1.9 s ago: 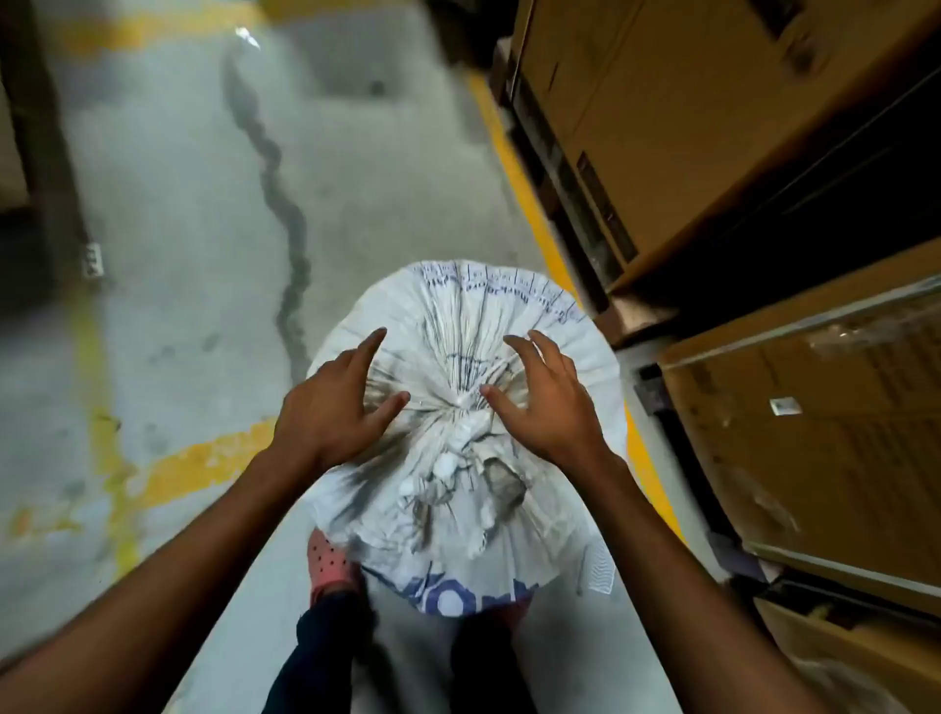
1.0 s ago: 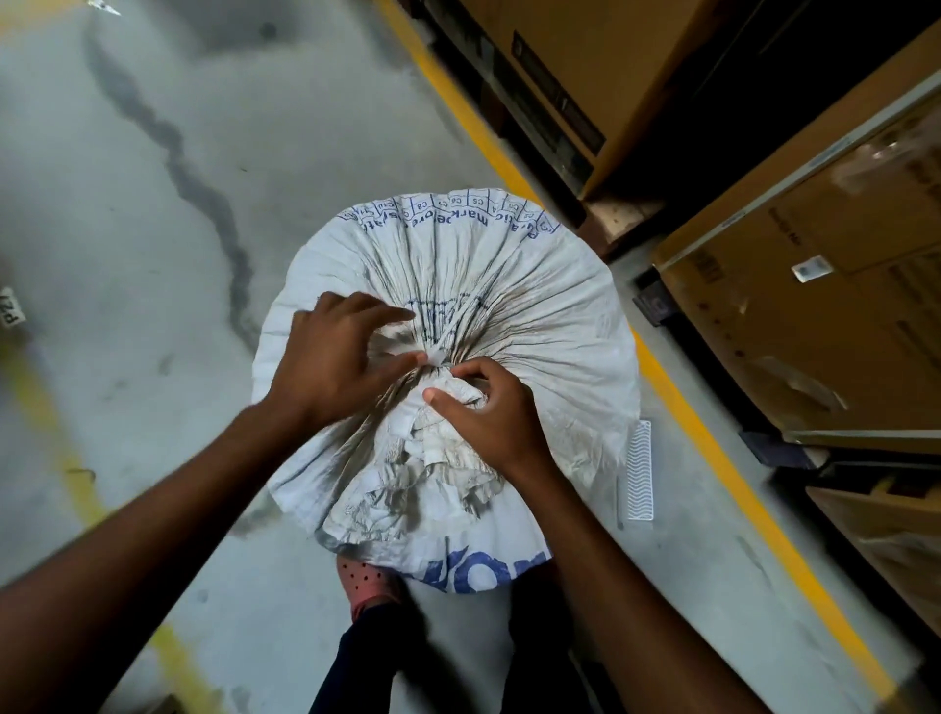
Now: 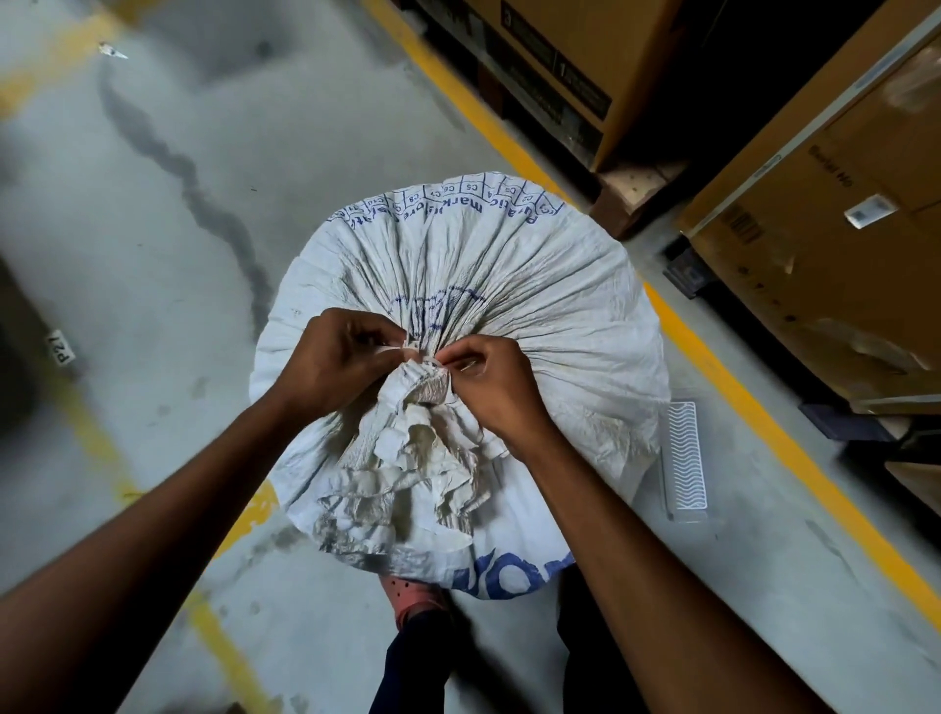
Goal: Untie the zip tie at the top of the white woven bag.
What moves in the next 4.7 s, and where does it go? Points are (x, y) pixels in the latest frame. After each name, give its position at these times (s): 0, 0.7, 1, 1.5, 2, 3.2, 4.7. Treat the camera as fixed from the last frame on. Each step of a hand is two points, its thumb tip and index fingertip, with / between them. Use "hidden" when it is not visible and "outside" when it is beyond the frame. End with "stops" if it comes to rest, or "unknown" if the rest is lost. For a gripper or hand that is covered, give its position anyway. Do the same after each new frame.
white woven bag: (456, 383) (456, 382) (455, 378) (451, 374) (451, 374) (451, 374) (480, 384)
white zip tie: (423, 356) (405, 354) (407, 346) (425, 342) (441, 341) (441, 320) (549, 343)
left hand: (420, 350)/(404, 350) (401, 370)/(403, 339) (387, 351)/(397, 336) (408, 355)/(396, 326) (416, 365)/(424, 354) (394, 336)/(395, 344) (363, 383)/(380, 368)
right hand: (444, 369)/(439, 363) (447, 375)/(436, 355) (440, 372)/(424, 339) (433, 357)/(433, 341) (428, 358)/(431, 346) (472, 333)/(474, 326) (571, 362)/(542, 347)

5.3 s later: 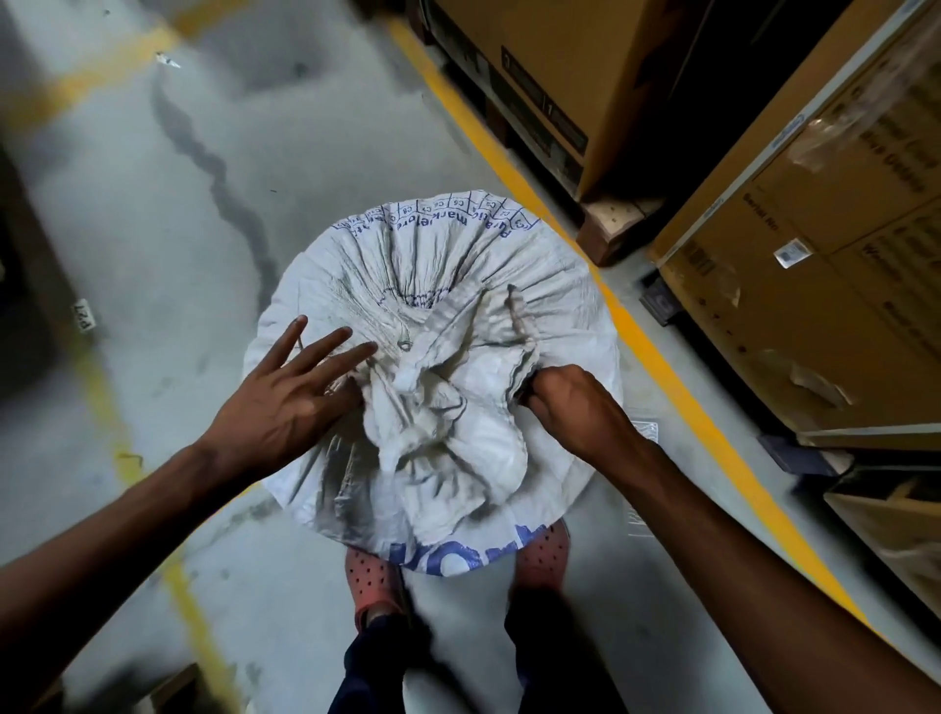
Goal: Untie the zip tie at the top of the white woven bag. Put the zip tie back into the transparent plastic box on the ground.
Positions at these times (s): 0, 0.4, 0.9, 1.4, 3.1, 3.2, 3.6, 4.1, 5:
white zip tie: (525, 386) (528, 432) (515, 536) (640, 564) (655, 465) (650, 466) (645, 459) (635, 465) hidden
left hand: (343, 398)/(343, 393) (365, 451)/(364, 449) (428, 506)/(419, 504) (571, 498)/(583, 505) (653, 480)/(649, 477) (646, 489)/(643, 479) (642, 486)/(635, 462) (635, 482)/(631, 458) (647, 484)/(644, 442)
right hand: (529, 394)/(544, 407) (541, 436)/(534, 438) (559, 481)/(570, 464) (679, 498)/(695, 442) unknown

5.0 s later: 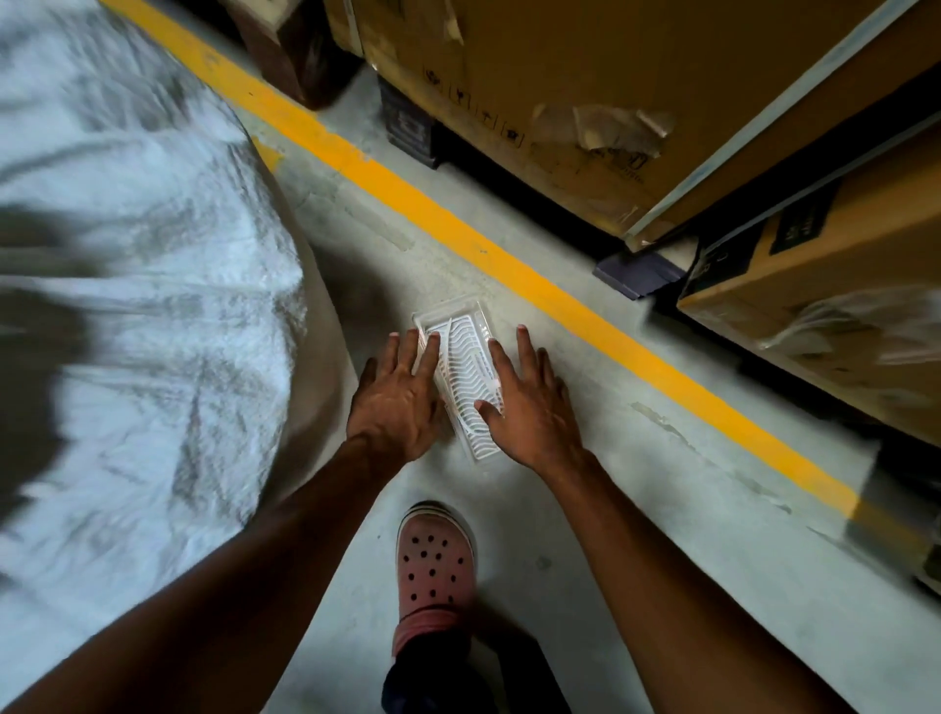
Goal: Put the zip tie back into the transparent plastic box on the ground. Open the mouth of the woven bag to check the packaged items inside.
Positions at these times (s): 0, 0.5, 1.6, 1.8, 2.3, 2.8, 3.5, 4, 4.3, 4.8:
white woven bag: (147, 324) (147, 324) (147, 324) outside outside hidden outside outside outside outside
left hand: (446, 393)/(428, 333) (273, 241)/outside outside outside outside unknown
right hand: (479, 401)/(497, 339) (358, 196)/outside outside outside outside unknown

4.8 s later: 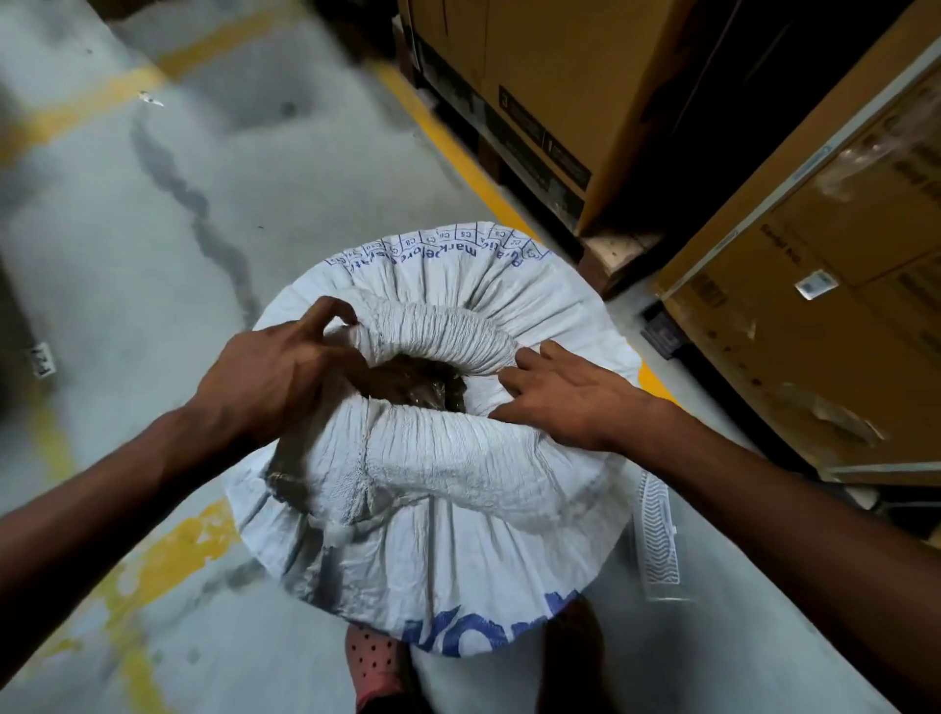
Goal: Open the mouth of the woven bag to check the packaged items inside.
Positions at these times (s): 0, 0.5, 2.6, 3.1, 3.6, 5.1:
white woven bag: (434, 434) (426, 438) (416, 464) (417, 461) (418, 458) (420, 443)
left hand: (320, 375)/(370, 387) (339, 362)/(352, 314) unknown
right hand: (534, 403)/(504, 417) (524, 416)/(532, 434) (475, 458)/(529, 462) unknown

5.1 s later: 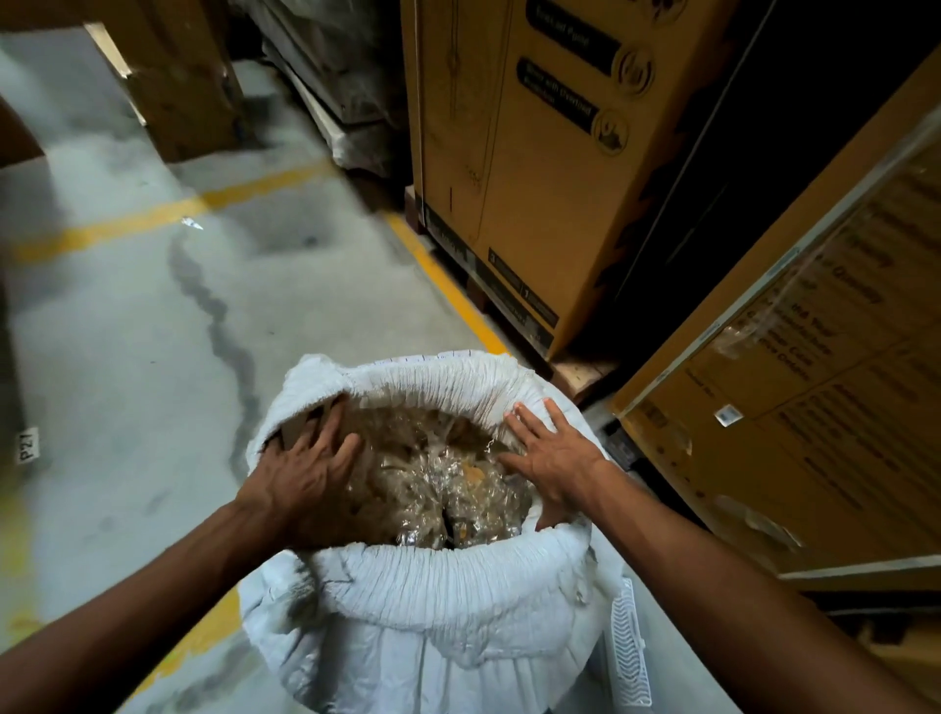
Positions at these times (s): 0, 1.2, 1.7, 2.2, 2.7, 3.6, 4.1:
white woven bag: (429, 530) (439, 541) (423, 550) (422, 535) (435, 537) (426, 540) (430, 526)
left hand: (359, 528)/(354, 441) (421, 561)/(420, 479) unknown
right hand: (535, 501)/(495, 445) (518, 494)/(496, 458) (522, 526)/(506, 475) (568, 500)/(513, 466) (582, 493)/(524, 423) (535, 503)/(514, 424) (519, 475)/(514, 433)

